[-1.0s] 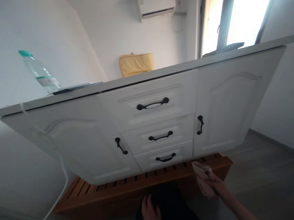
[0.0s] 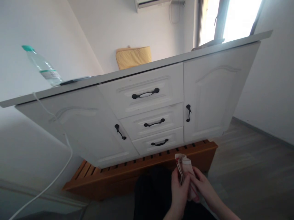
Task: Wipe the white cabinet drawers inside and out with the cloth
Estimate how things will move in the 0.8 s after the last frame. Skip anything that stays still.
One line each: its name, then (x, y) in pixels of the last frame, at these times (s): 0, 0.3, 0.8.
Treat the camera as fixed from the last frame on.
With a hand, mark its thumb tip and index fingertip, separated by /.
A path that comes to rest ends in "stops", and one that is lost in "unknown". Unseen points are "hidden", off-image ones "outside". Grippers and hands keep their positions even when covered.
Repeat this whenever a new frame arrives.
pink patterned cloth: (187, 172) (189, 175) (199, 166)
left hand: (187, 177)/(181, 167) (180, 176)/(183, 171) (199, 189)/(197, 169)
right hand: (188, 172)/(186, 170) (191, 174)/(192, 174) (196, 169)/(196, 166)

